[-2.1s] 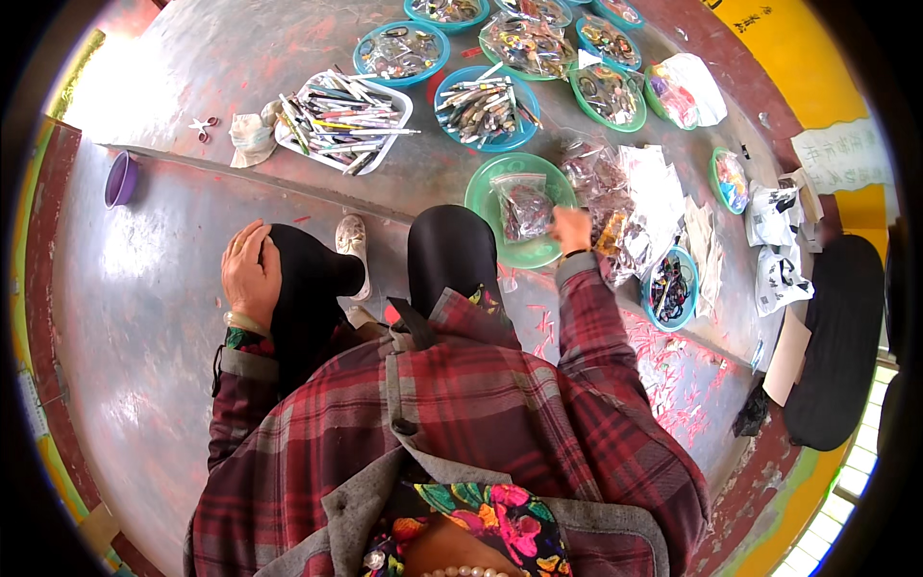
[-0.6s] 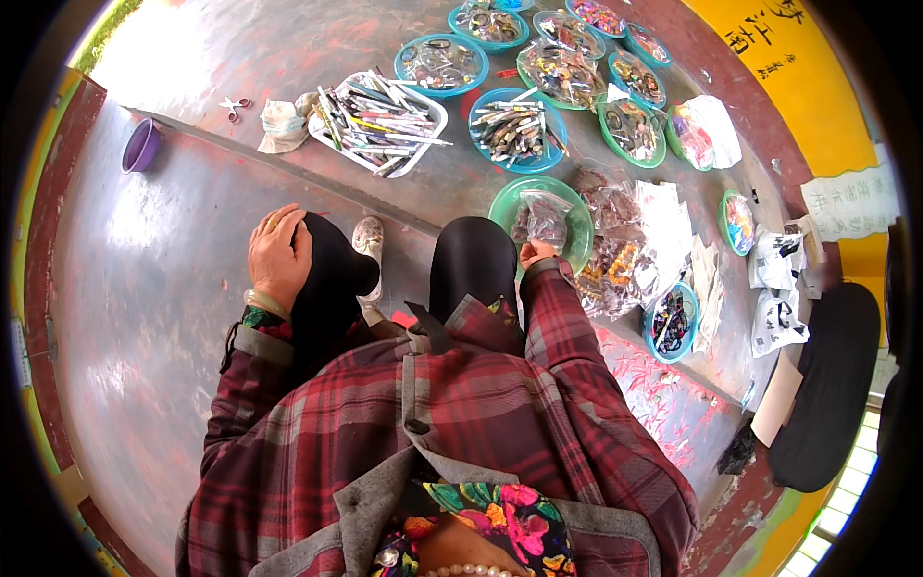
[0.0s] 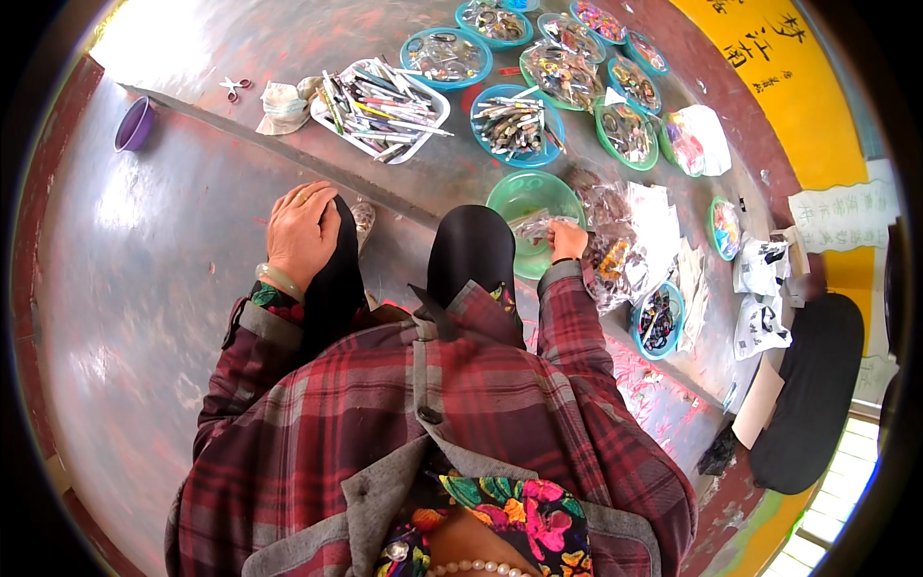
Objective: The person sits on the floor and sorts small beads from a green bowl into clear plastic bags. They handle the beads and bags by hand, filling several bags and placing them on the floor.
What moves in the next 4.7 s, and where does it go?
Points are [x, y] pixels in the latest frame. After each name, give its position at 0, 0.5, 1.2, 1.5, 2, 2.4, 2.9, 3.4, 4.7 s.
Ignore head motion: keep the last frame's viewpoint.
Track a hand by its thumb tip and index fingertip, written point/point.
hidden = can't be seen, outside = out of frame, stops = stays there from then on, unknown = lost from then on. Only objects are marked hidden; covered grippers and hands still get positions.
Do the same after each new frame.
clear plastic zip bag: [538, 226] [545, 223] [555, 200] [528, 179] [456, 188] [464, 170] [456, 169] [452, 173] [473, 193]
dark red bead bracelet: [542, 229] [540, 230] [525, 218] stops
left hand: [329, 204]/[331, 190] [363, 201]/[366, 188] [375, 200]/[380, 187] [386, 200]/[386, 182] [454, 155]/[466, 154] [447, 134]/[458, 137] [442, 128]/[455, 129] [450, 132]/[461, 138] [442, 150]/[445, 158]
right hand: [551, 220]/[551, 223] [568, 214]/[568, 220] [579, 202]/[579, 206] [566, 190]/[573, 189] [530, 154]/[525, 138] [525, 153]/[519, 147] [515, 146]/[505, 138] [491, 153]/[483, 148] [498, 163]/[492, 159]

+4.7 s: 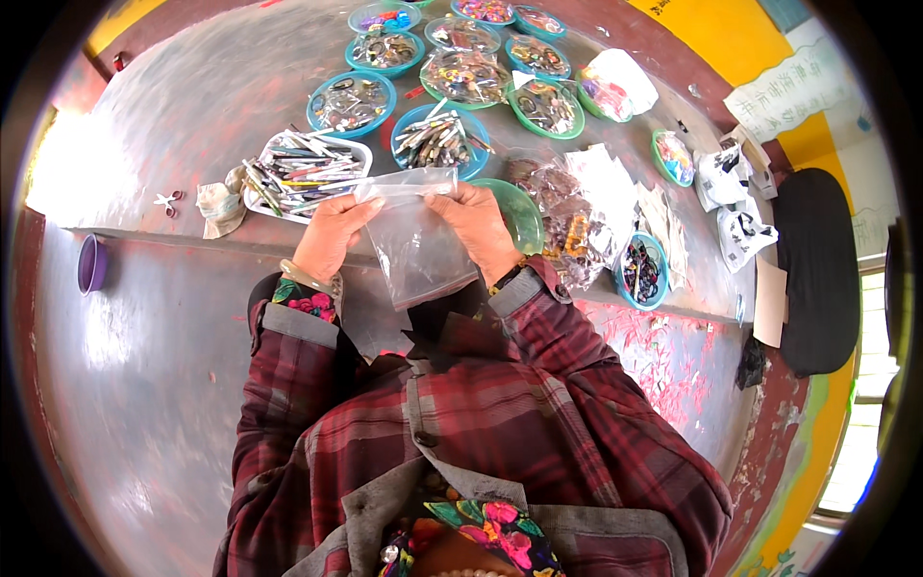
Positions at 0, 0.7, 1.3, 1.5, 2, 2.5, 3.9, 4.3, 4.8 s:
clear plastic zip bag: [418, 235] [363, 173] [380, 187] [379, 188] [384, 190] [382, 194] [379, 189] [386, 202] [391, 215]
clear plastic zip bag: hidden hidden [590, 242] [566, 221] [506, 235] [503, 229] [468, 220] [391, 208] hidden
dark red bead bracelet: hidden hidden hidden [568, 231] [512, 244] [507, 235] [491, 230] stops
left hand: [374, 206]/[380, 211] [308, 184]/[311, 180] [323, 182]/[326, 179] [321, 183]/[324, 181] [328, 182]/[332, 178] [329, 185]/[333, 180] [357, 181]/[365, 179] [370, 186]/[381, 178] [377, 198]/[382, 188]
right hand: [430, 199]/[423, 196] [600, 244]/[590, 249] [589, 255]/[589, 256] [565, 256]/[568, 252] [523, 251]/[521, 251] [524, 237]/[524, 244] [482, 204]/[466, 202] [404, 172]/[387, 164] [417, 185]/[413, 170]

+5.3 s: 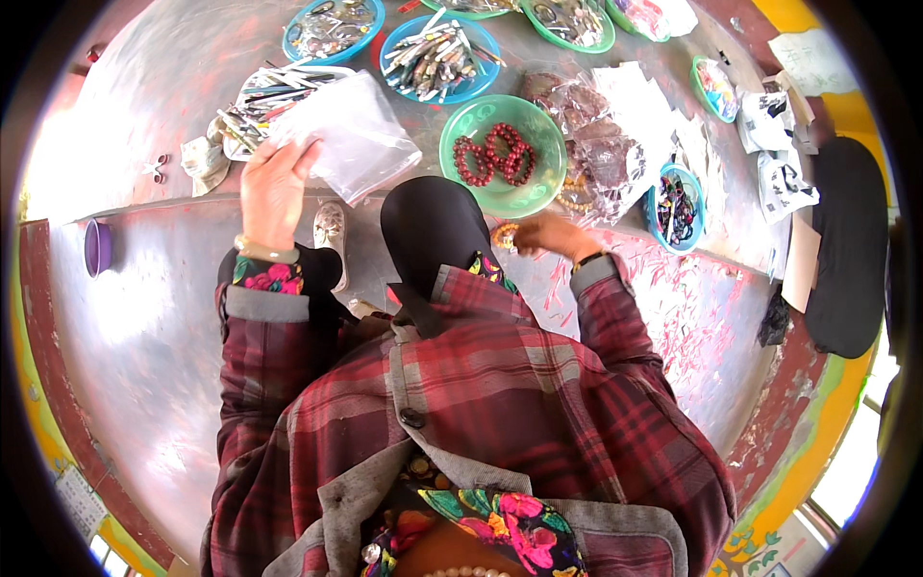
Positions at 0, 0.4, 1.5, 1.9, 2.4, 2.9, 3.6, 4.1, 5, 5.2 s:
clear plastic zip bag: [356, 138] [334, 146] [371, 120] [391, 119] [394, 120] [388, 124] [387, 124] [392, 120] [375, 111] [368, 134]
clear plastic zip bag: [506, 235] [506, 235] [549, 240] [511, 170] [510, 165] [511, 161] [515, 145] [515, 145] [405, 191] [415, 162]
yellow amber bead bracelet: [505, 235] [505, 235] [543, 244] [508, 184] [511, 177] [510, 171] [519, 151] [501, 157] [477, 166] [477, 166]
left hand: [290, 144]/[295, 132] [274, 159]/[273, 147] [311, 131]/[314, 114] [347, 111]/[355, 100] [352, 110]/[363, 106] [348, 113]/[359, 104] [351, 113]/[360, 102] [354, 112]/[365, 103] [340, 95]/[360, 110] [344, 97]/[360, 117]
right hand: [518, 240]/[521, 247] [520, 254]/[523, 259] [558, 245]/[559, 243] [526, 166]/[526, 163] [526, 175]/[527, 179] [514, 174]/[527, 177] [533, 132]/[539, 126] [535, 126]/[536, 113] [383, 169]/[361, 178] [374, 129]/[360, 127]

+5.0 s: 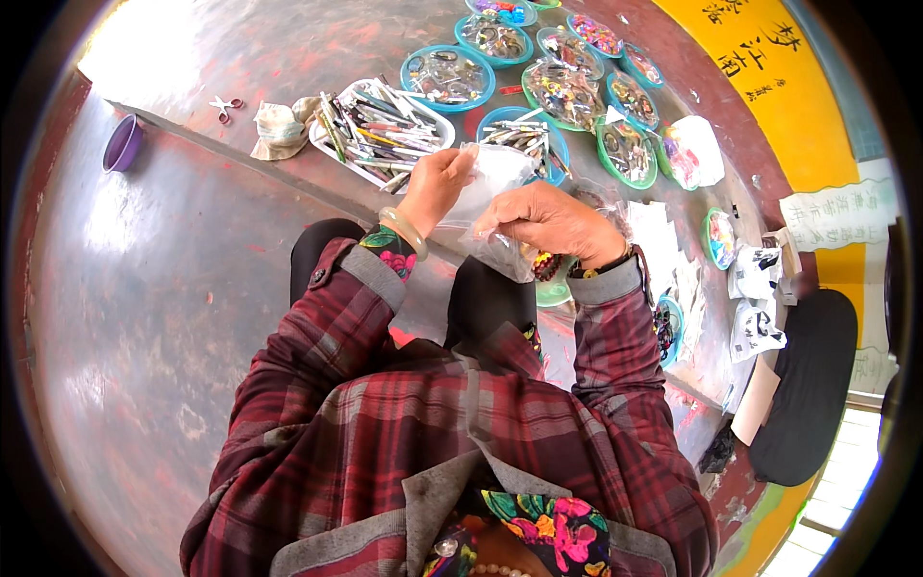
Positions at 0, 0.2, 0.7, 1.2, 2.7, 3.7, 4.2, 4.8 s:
clear plastic zip bag: [490, 176] [477, 191] [481, 171] [488, 169] [478, 173] [482, 176] stops
clear plastic zip bag: [500, 251] [507, 231] [488, 178] hidden hidden hidden hidden hidden
clear plastic zip bag: hidden hidden hidden hidden [611, 279] [547, 260] [559, 252] [567, 222]
dark red bead bracelet: hidden hidden hidden hidden [609, 283] [547, 265] [555, 257] [551, 250]
left hand: [473, 150]/[475, 168] [477, 153]/[473, 174] [469, 147]/[474, 143] [460, 144]/[470, 142] [440, 146]/[445, 142] [447, 145]/[455, 144] [449, 145]/[457, 147] unknown
right hand: [502, 227]/[481, 226] [497, 192]/[485, 184] [505, 151]/[511, 129] [502, 168]/[500, 159] [622, 292]/[623, 291] [563, 285]/[564, 282] [588, 251]/[588, 243] [589, 239]/[582, 225]

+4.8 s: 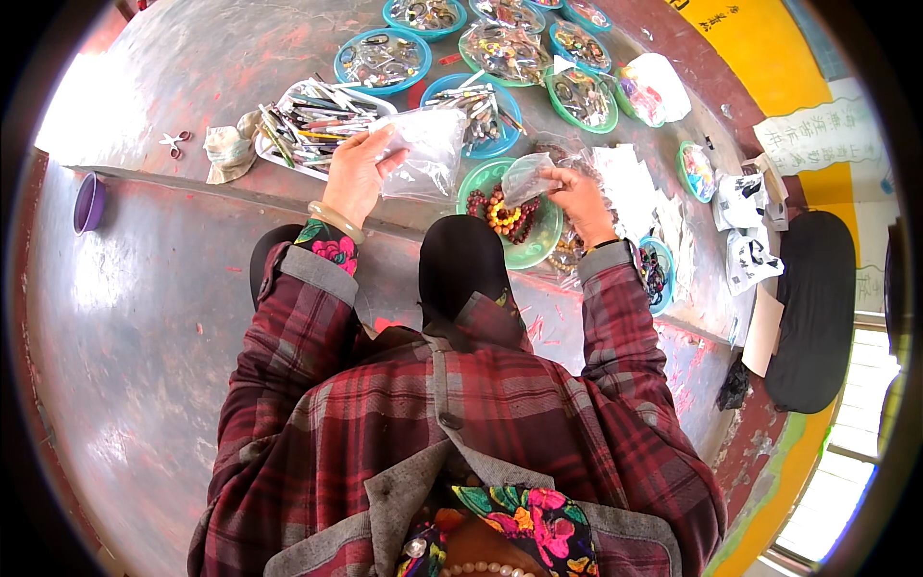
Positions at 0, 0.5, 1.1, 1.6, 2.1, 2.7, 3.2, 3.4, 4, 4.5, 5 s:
clear plastic zip bag: [423, 154] [425, 156] [419, 147] [416, 168] [434, 172] [444, 178] [425, 147] [428, 149] [435, 154] stops
clear plastic zip bag: [526, 179] [521, 219] [502, 192] [421, 195] hidden hidden hidden hidden hidden hidden hidden
clear plastic zip bag: hidden hidden hidden hidden hidden [594, 178] [580, 182] [577, 177] [579, 176] [533, 215] [521, 213]
dark red bead bracelet: hidden hidden hidden hidden hidden hidden [592, 174] [587, 168] [590, 165] [548, 209] [521, 213]
right hand: [552, 191]/[542, 179] [543, 200]/[540, 192] [533, 182]/[526, 177] [438, 144]/[445, 150] [457, 140]/[470, 118] [470, 161]/[472, 151] [583, 185]/[585, 187] [585, 184]/[586, 188] [602, 185]/[600, 182] [564, 216]/[549, 205] [549, 222]/[547, 220]

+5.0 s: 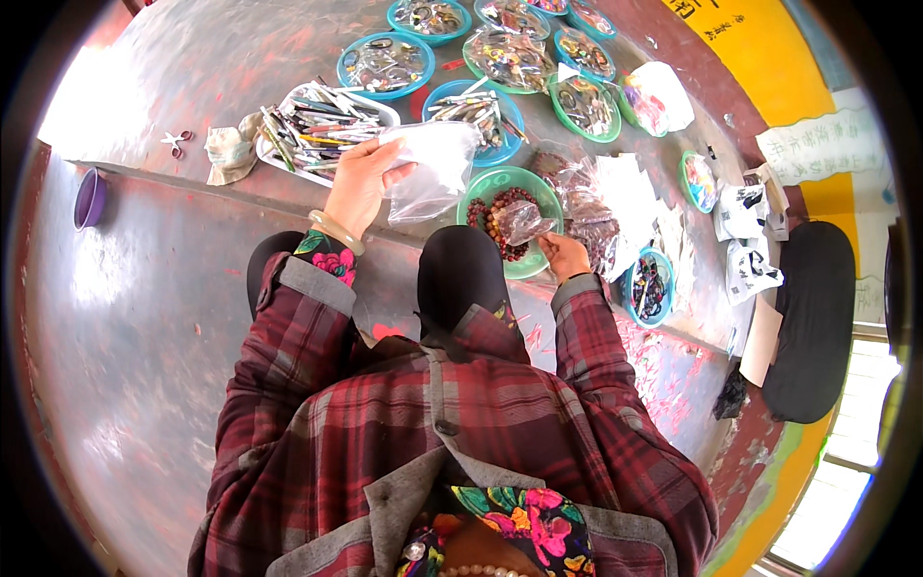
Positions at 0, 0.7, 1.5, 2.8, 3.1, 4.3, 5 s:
clear plastic zip bag: [522, 222] [519, 225] [533, 195] [428, 173] hidden hidden hidden
clear plastic zip bag: [573, 177] [573, 177] hidden hidden hidden [575, 176] [526, 212]
dark red bead bracelet: hidden hidden hidden hidden hidden [575, 181] [529, 215]
left hand: [396, 141]/[407, 139] [396, 142]/[408, 137] [400, 141]/[410, 138] [418, 141]/[426, 141] [401, 137]/[410, 141] [391, 137]/[403, 134] [387, 137]/[400, 136]
right hand: [550, 232]/[548, 230] [536, 229]/[533, 241] [564, 189]/[562, 205] [459, 116]/[441, 135] [442, 147]/[434, 154] [564, 188]/[568, 191] [559, 206]/[552, 202]

